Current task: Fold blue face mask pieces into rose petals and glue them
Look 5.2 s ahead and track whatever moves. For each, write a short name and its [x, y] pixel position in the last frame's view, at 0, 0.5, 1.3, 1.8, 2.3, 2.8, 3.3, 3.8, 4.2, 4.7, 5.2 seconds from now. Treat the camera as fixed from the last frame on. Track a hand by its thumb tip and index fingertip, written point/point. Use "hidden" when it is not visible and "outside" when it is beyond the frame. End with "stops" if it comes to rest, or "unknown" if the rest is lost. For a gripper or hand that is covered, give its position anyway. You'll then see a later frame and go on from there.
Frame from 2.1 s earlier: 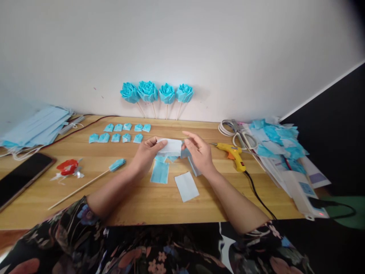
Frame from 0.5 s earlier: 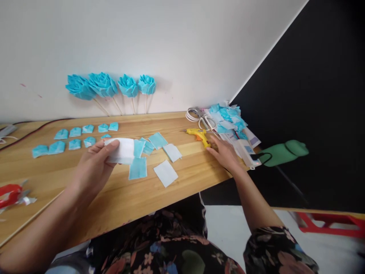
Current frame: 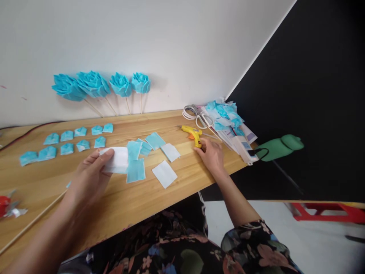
blue and white mask piece: [115, 160] [116, 160] [116, 160] [118, 159] [122, 158] [128, 153] [126, 141] [128, 142] [129, 143] [130, 141] [135, 144]
left hand: [117, 150]/[113, 152] [117, 150]/[114, 152] [118, 150]/[115, 153] [116, 150]/[116, 154] [116, 149]/[117, 155] [128, 152]/[127, 156] [127, 141]/[128, 147] [129, 144]/[130, 151] [129, 143]/[132, 152] [131, 145]/[130, 150] [133, 147]/[131, 152]
right hand: [196, 146]/[199, 140] [196, 147]/[198, 145] [196, 147]/[199, 146] [207, 138]/[203, 138] [125, 151]/[118, 141] [135, 142]/[128, 128] [144, 142]/[136, 138] [140, 143]/[139, 145] [140, 142]/[142, 143] [141, 141]/[138, 133] [139, 148]/[133, 130]

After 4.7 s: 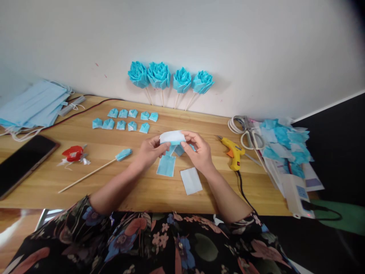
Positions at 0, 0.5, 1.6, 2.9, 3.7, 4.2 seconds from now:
blue and white mask piece: [172, 139] [176, 144] [180, 155] [173, 145] [172, 142] [169, 140]
left hand: [173, 144]/[169, 146] [175, 147]/[170, 150] [180, 158]/[176, 159] [172, 146]/[171, 147] [170, 141]/[169, 140] [170, 142]/[167, 134]
right hand: [182, 143]/[181, 133] [178, 148]/[178, 129] [180, 147]/[177, 131] [189, 139]/[191, 120] [178, 149]/[173, 154] [175, 149]/[172, 149]

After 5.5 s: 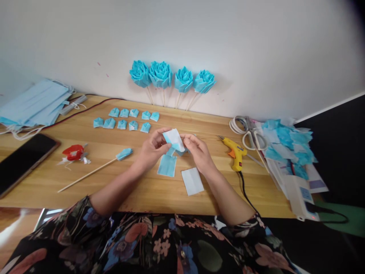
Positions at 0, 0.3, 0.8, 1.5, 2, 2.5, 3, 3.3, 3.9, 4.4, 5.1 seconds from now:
blue and white mask piece: [174, 140] [175, 141] [179, 142] [178, 150] [178, 152] [177, 153] [175, 153] [173, 153] [173, 152] [174, 152] [179, 146]
left hand: [174, 145]/[171, 131] [175, 148]/[173, 132] [174, 142]/[171, 129] [178, 149]/[172, 154] [178, 148]/[176, 152] [178, 149]/[175, 154] [176, 145]/[173, 150] [175, 144]/[174, 149] [175, 145]/[173, 148] [176, 146]/[175, 148] [175, 145]/[174, 138]
right hand: [184, 140]/[177, 137] [176, 150]/[173, 132] [176, 149]/[174, 132] [180, 144]/[178, 143] [179, 144]/[178, 142] [180, 145]/[179, 144] [180, 147]/[176, 149] [180, 147]/[176, 149] [182, 141]/[177, 143] [177, 149]/[179, 150] [183, 144]/[183, 143]

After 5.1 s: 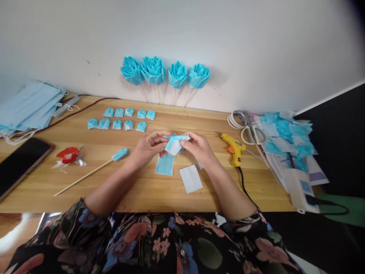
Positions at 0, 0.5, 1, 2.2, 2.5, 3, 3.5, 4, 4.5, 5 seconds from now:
left hand: [171, 144]/[170, 136] [174, 149]/[174, 139] [174, 148]/[173, 145] [176, 149]/[171, 148] [175, 148]/[170, 147] [173, 145]/[168, 145] [174, 144]/[168, 145] [172, 143]/[166, 145] [173, 144]/[167, 146] [171, 140]/[167, 144]
right hand: [179, 141]/[180, 141] [176, 144]/[178, 145] [175, 145]/[176, 145] [174, 147]/[176, 147] [173, 148]/[174, 148] [172, 147]/[173, 147] [172, 147]/[176, 149] [178, 141]/[175, 136] [171, 147]/[169, 132] [174, 146]/[170, 131]

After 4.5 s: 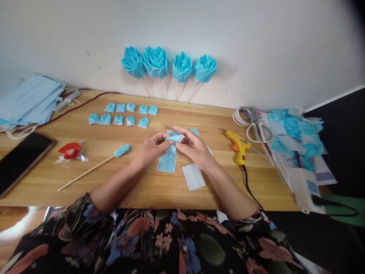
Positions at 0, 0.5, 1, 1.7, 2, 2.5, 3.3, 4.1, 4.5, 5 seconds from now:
right hand: [175, 144]/[172, 128] [178, 143]/[174, 127] [179, 143]/[174, 127] [185, 138]/[180, 131] [182, 139]/[179, 140] [184, 137]/[180, 124] [178, 142]/[175, 127] [176, 143]/[173, 128] [183, 136]/[181, 121] [181, 138]/[178, 126]

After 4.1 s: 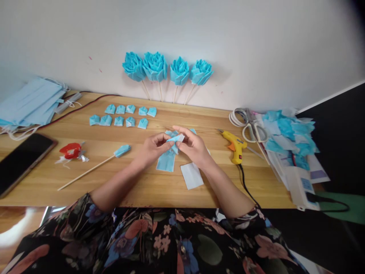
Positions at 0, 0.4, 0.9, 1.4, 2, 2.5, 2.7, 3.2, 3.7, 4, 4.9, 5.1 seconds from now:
blue and white mask piece: [176, 142] [173, 141] [174, 143] [173, 138] [178, 138] [177, 138] [175, 139] [165, 130] [163, 128] [163, 126] [166, 129] [167, 130]
yellow hot glue gun: [234, 142] [234, 142] [234, 142] [234, 142] [234, 142] [234, 142] [234, 142] [234, 142] [234, 142] [233, 138] [228, 109] [240, 105]
left hand: [178, 143]/[173, 145] [174, 140]/[167, 143] [175, 143]/[170, 146] [173, 138]/[168, 143] [175, 139]/[171, 136] [175, 140]/[172, 138] [176, 142]/[170, 144] [163, 132]/[159, 136] [163, 130]/[157, 135] [162, 129]/[156, 135] [164, 129]/[158, 137] [165, 130]/[160, 138]
right hand: [175, 143]/[171, 128] [181, 135]/[179, 121] [179, 137]/[176, 126] [177, 139]/[174, 125] [178, 140]/[175, 122] [178, 140]/[175, 123] [175, 142]/[172, 125] [208, 130]/[203, 119] [231, 153]/[234, 154] [239, 151]/[238, 149] [226, 124]/[219, 113] [237, 115]/[232, 109]

